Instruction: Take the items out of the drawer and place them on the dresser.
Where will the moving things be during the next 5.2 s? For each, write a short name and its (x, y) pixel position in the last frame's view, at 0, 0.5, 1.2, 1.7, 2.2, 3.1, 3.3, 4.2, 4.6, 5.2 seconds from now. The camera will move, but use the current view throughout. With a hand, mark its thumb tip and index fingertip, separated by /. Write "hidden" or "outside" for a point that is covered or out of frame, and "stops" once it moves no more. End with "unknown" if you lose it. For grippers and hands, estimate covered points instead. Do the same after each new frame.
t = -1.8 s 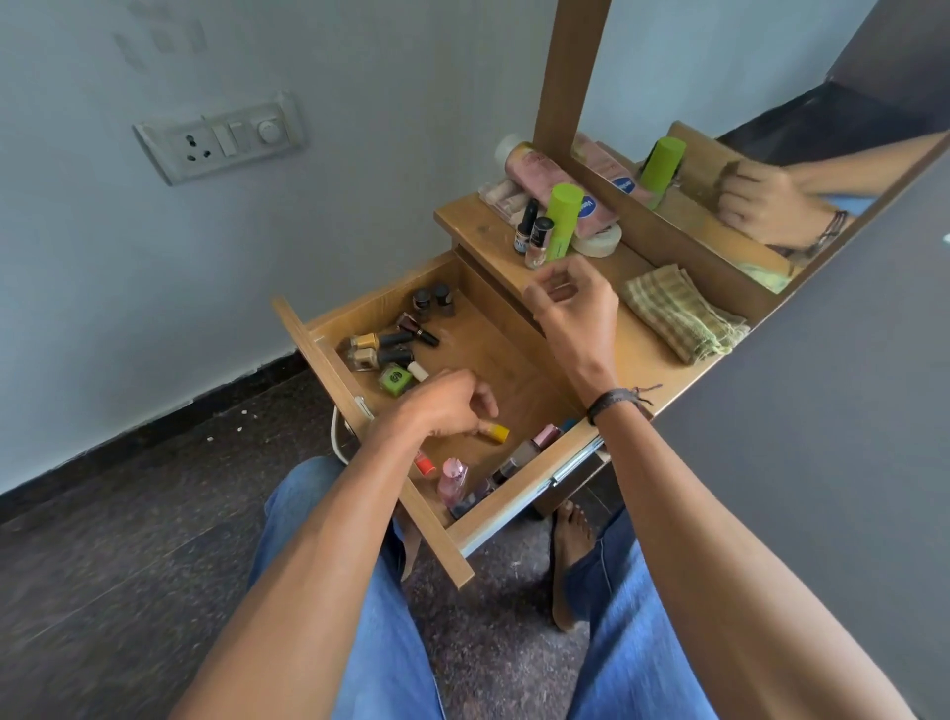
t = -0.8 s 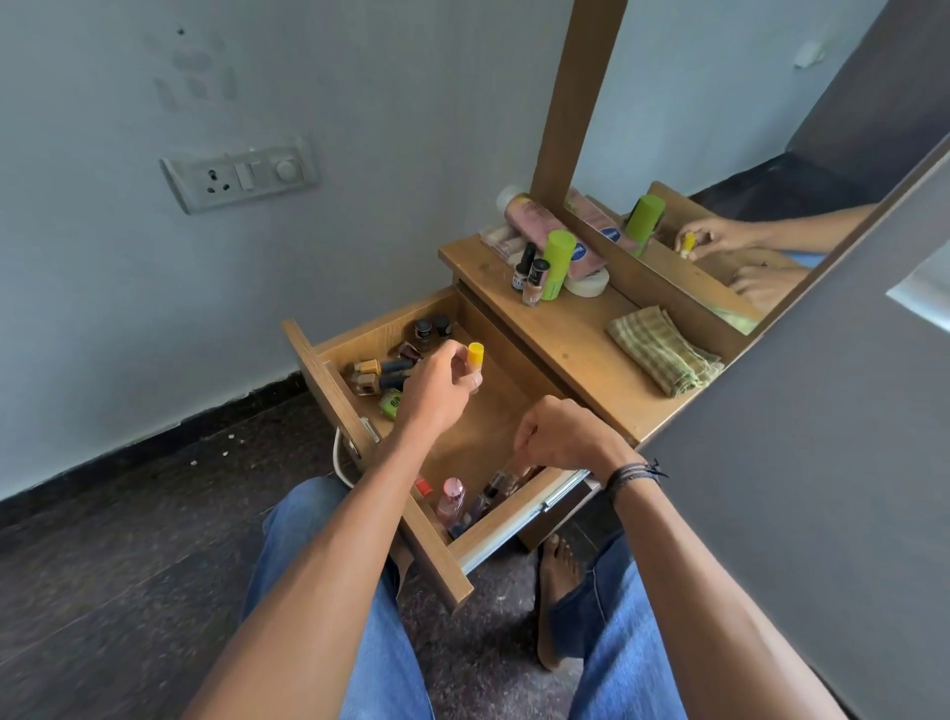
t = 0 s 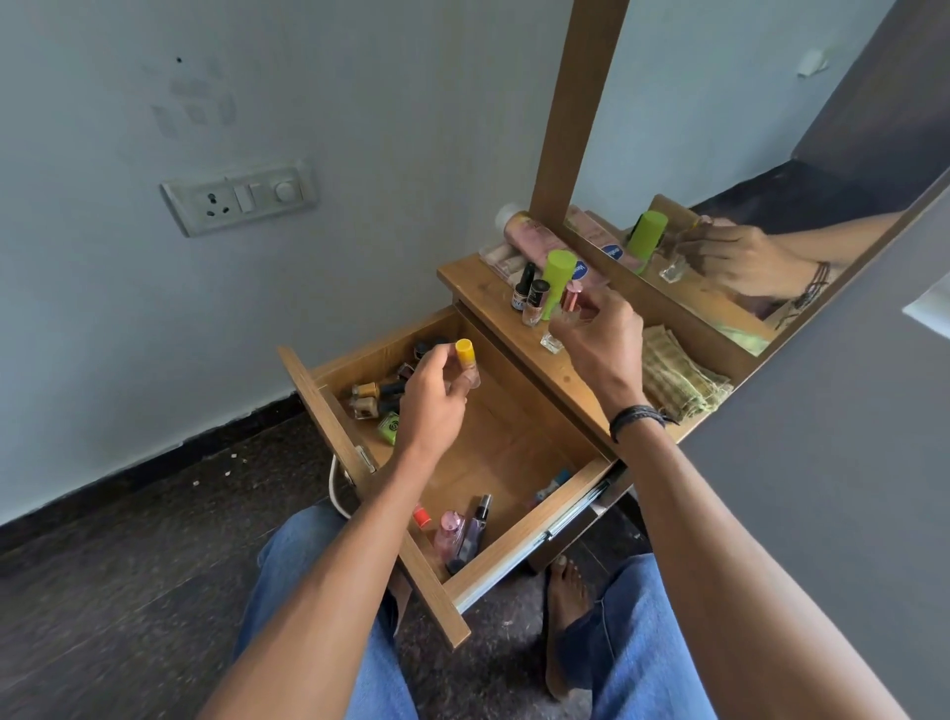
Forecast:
yellow-capped lip balm: (466, 359) (466, 358) (493, 275) (511, 270) (493, 253) (506, 280) stops
left hand: (474, 372)/(464, 356) (472, 368)/(464, 356) (496, 284)/(497, 278) (505, 292)/(508, 275) (490, 266)/(486, 263) (513, 268)/(510, 247) (513, 275)/(515, 252) (465, 336)/(480, 303) (497, 469)/(481, 456) (460, 536)/(458, 504)
right hand: (556, 321)/(561, 305) (552, 336)/(580, 309) (558, 336)/(572, 327) (559, 337)/(569, 327) (561, 339)/(569, 327) (559, 336)/(569, 327) (559, 337)/(569, 326) (570, 344)/(567, 331) (553, 356)/(554, 356) (472, 501)/(487, 492)

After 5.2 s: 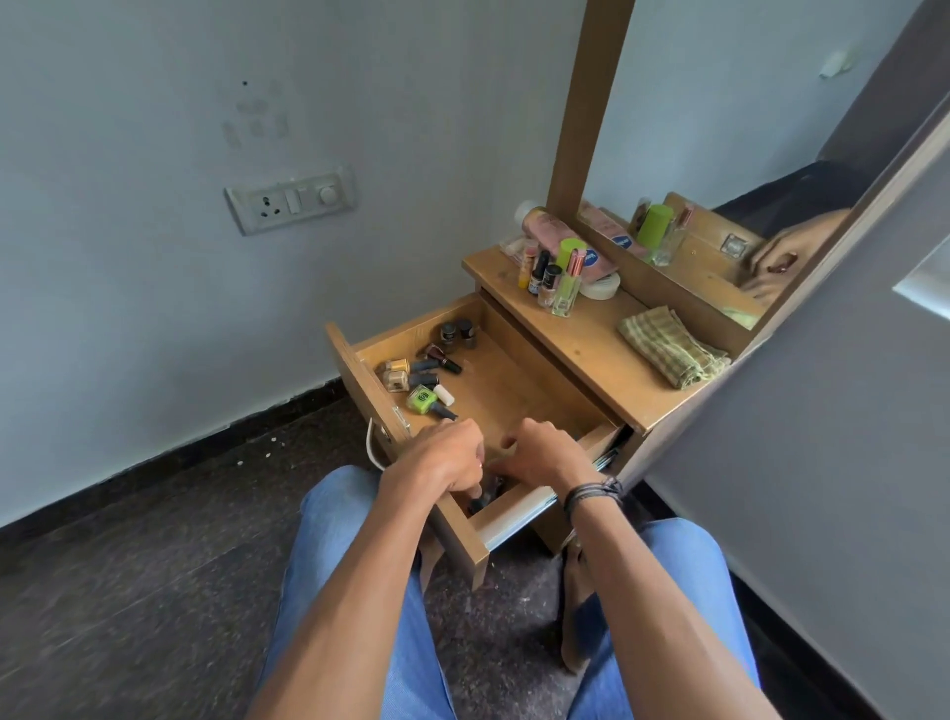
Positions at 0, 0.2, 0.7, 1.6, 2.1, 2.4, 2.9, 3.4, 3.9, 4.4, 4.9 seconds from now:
pink perfume bottle: (468, 492) (468, 493) (471, 490) (474, 376) (489, 274) (499, 249) (511, 252) stops
small bluish spray bottle with black top: (488, 488) hidden hidden (584, 297) (579, 304) stops
green nail polish: (425, 402) (425, 402) (425, 402) (425, 402) (425, 402) (425, 402) (425, 402) (425, 402) (437, 398) (450, 393) (461, 380)
blue-capped lip balm: (564, 445) (564, 445) (564, 445) (564, 445) (564, 445) (564, 445) (564, 445) (564, 445) (564, 445) (542, 465) (521, 483)
left hand: (480, 483)/(478, 458) (471, 465)/(479, 449) (459, 452)/(472, 434) (478, 374)/(467, 335) (494, 264)/(472, 230) (506, 241)/(492, 212) (517, 250)/(509, 226) (450, 337)/(462, 309) (429, 408)/(442, 399) (440, 397)/(445, 385) (451, 367)/(455, 361)
right hand: (491, 460)/(504, 455) (498, 459)/(506, 453) (492, 449)/(505, 442) (578, 300)/(595, 284) (569, 319)/(586, 302) (567, 321)/(585, 301) (567, 324)/(582, 298) (563, 325)/(594, 298) (522, 385)/(522, 383) (543, 448)/(552, 440) (538, 461)/(531, 458)

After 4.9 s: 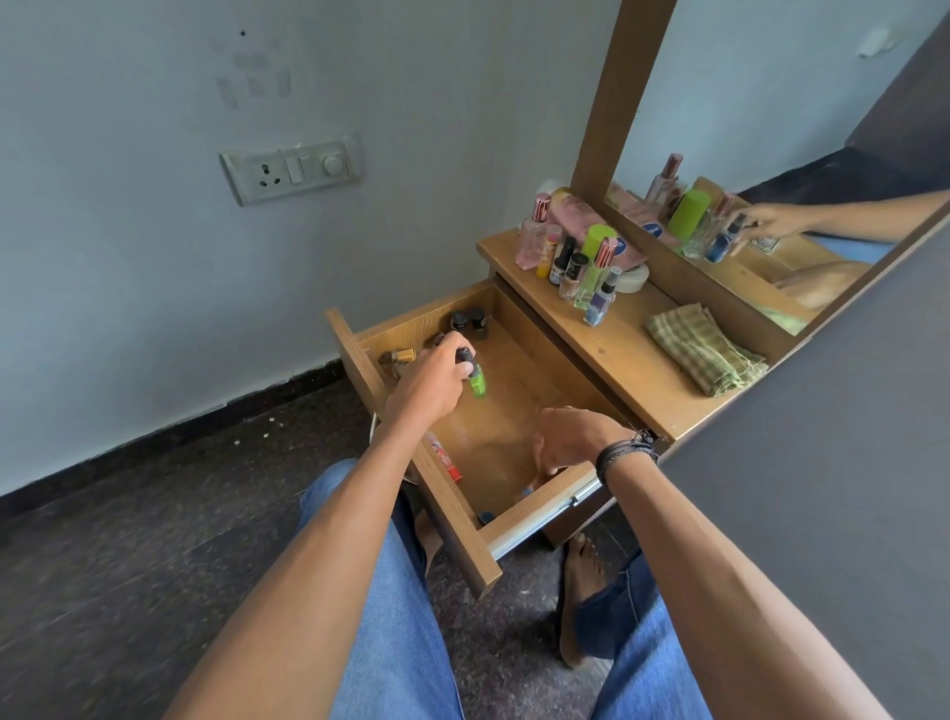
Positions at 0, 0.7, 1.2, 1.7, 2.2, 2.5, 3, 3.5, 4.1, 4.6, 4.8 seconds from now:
green nail polish: (473, 374) (472, 357) (475, 347) (560, 295) (574, 302) stops
blue-capped lip balm: (533, 487) (621, 317) stops
pink lip balm with red cap: (444, 459) (444, 459) (444, 459) (444, 459) (444, 459) (444, 459) (444, 459) (454, 472) (465, 488) (478, 423) (490, 385)
small peach nail polish with black cap: (485, 518) (485, 518) (485, 518) (485, 518) (485, 518) (485, 518) (485, 518) hidden hidden (583, 415) (612, 394)
left hand: (463, 360)/(468, 354) (464, 342)/(476, 335) (464, 336)/(476, 324) (558, 277)/(572, 267) (578, 286)/(588, 267) (573, 297)/(576, 280) (471, 435)/(469, 417) (470, 470)/(440, 428) (483, 473)/(446, 430) (507, 430)/(475, 414) (519, 397)/(498, 380)
right hand: (553, 465)/(544, 460) (606, 334)/(617, 324) (608, 327)/(615, 317) (608, 329)/(615, 320) (608, 328)/(616, 319) (604, 330)/(612, 322) (614, 346)/(633, 350) (467, 517)/(471, 507) (500, 487)/(498, 478) (591, 415)/(597, 398) (608, 395)/(625, 367)

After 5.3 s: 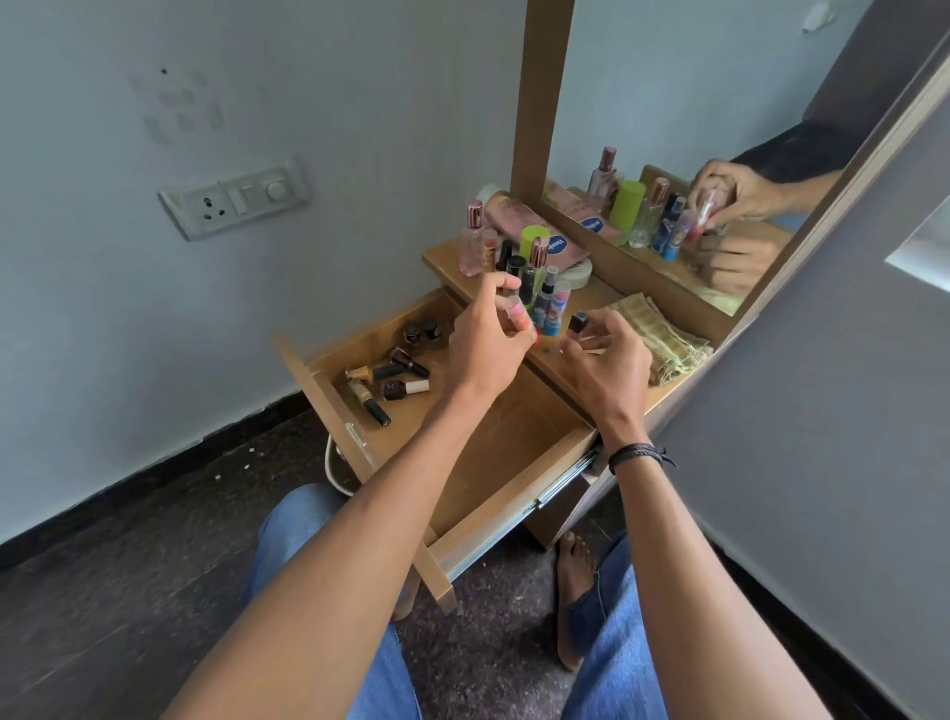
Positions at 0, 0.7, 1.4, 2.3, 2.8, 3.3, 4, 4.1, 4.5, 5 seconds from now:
pink lip balm with red cap: (521, 321) (544, 314) stops
beige nail polish with black cap: (367, 399) (367, 399) (367, 399) hidden hidden (390, 375) (377, 356) (382, 356) (464, 294) (491, 275)
dark nail polish with white cap: (402, 389) (402, 389) (402, 389) (402, 389) (402, 389) (402, 389) (413, 384) (428, 375) (583, 323) (591, 329)
left hand: (535, 330)/(514, 286) (546, 334)/(530, 286) (453, 380)/(447, 359) (370, 409)/(374, 398) (374, 411)/(377, 398) (383, 370)/(381, 360) (370, 356)/(367, 344) (377, 353)/(374, 343) (465, 282)/(457, 281) (495, 271)/(484, 256)
right hand: (566, 338)/(576, 318) (555, 342)/(564, 332) (547, 341)/(564, 332) (554, 343)/(567, 333) (548, 347)/(569, 333) (436, 401)/(437, 382) (419, 386)/(420, 390) (434, 374)/(431, 376) (580, 327)/(585, 336) (575, 344)/(585, 342)

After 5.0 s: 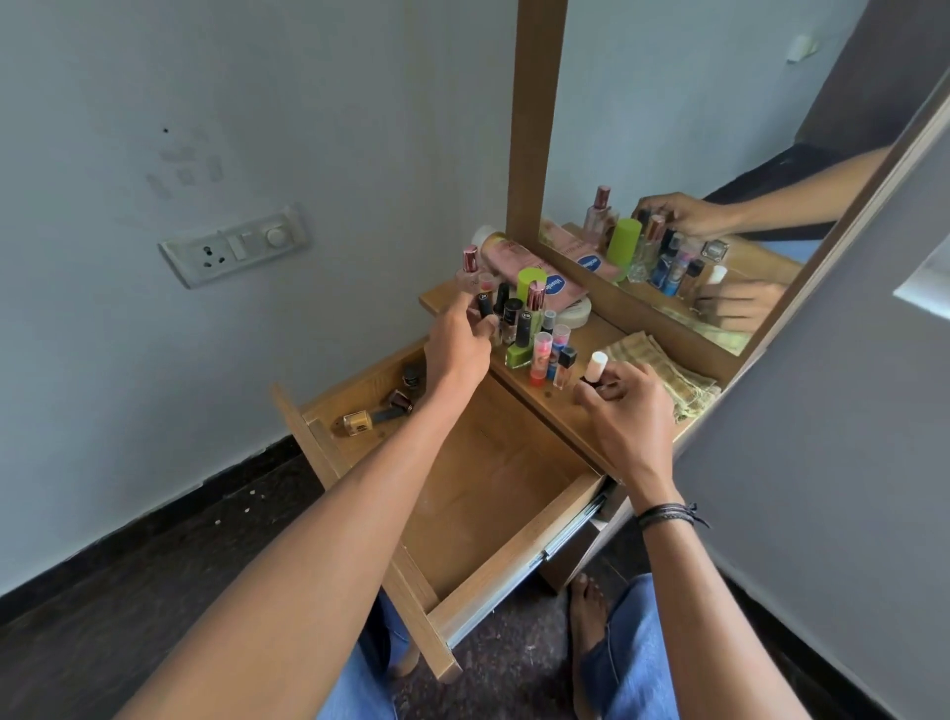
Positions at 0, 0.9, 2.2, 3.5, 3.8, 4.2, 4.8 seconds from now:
mustard nail polish with black cap: (364, 422) hidden (372, 373) (448, 280) stops
maroon nail polish with black cap: (401, 401) (401, 401) (410, 409) (600, 396) stops
left hand: (492, 314)/(481, 299) (387, 396)/(384, 377) (382, 372)/(367, 370) (448, 287)/(452, 276) (428, 286)/(437, 269) (408, 357)/(414, 349) (405, 384)/(406, 356)
right hand: (577, 387)/(587, 386) (564, 390)/(614, 344) (413, 415)/(424, 415) (600, 391)/(611, 374) (579, 400)/(601, 382) (563, 407)/(574, 403) (440, 396)/(450, 360)

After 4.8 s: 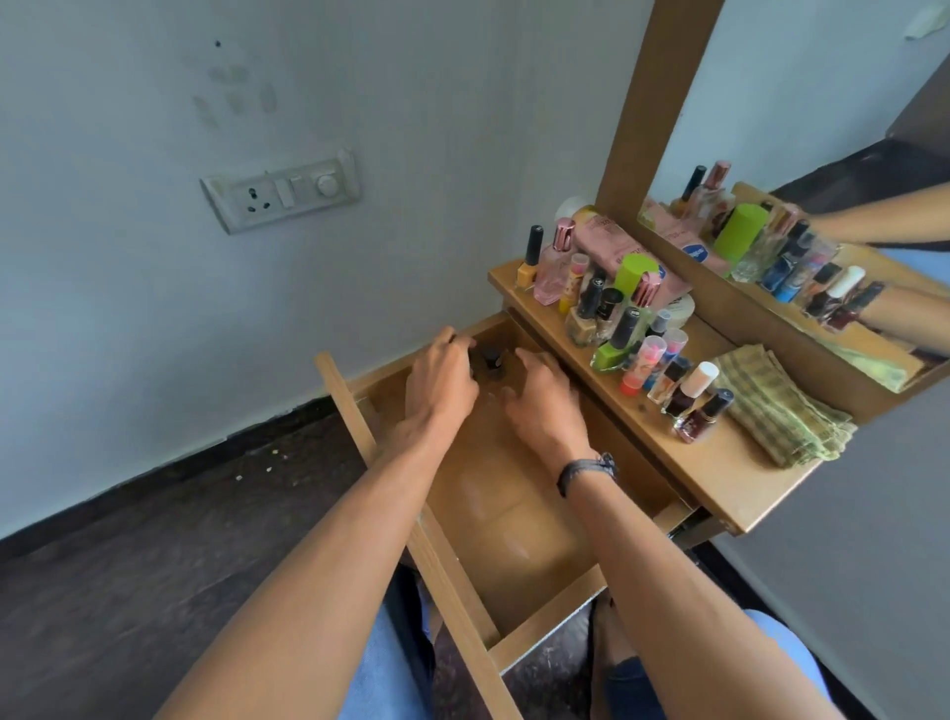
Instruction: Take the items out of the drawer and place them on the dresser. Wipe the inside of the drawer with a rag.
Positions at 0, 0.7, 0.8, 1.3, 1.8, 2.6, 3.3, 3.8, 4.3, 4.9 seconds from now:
small glass bottle with black cap: hidden (477, 368) (472, 367) (490, 366) (662, 410) (694, 417) stops
small glass bottle with black cap: (494, 362) (496, 371) (504, 380) (681, 434) (747, 445) (724, 430) stops
green checked rag: (782, 405) (782, 405) (782, 405) (782, 405) (782, 405) (782, 405) (782, 405) (756, 392) (863, 500) (620, 544)
left hand: (464, 369)/(468, 338) (470, 372)/(469, 348) (468, 372)/(468, 347) (502, 369)/(496, 345) (677, 420)/(654, 377) (702, 429)/(685, 385) (680, 458)/(667, 405) (490, 477)/(501, 454) (416, 521)/(455, 474) (378, 466)/(381, 422)
right hand: (505, 389)/(518, 348) (488, 385)/(497, 386) (497, 391)/(511, 400) (659, 454)/(678, 454) (725, 453)/(738, 453) (716, 452)/(730, 442) (749, 460)/(769, 438) (738, 428)/(752, 397) (915, 480)/(906, 464) (644, 519)/(635, 499)

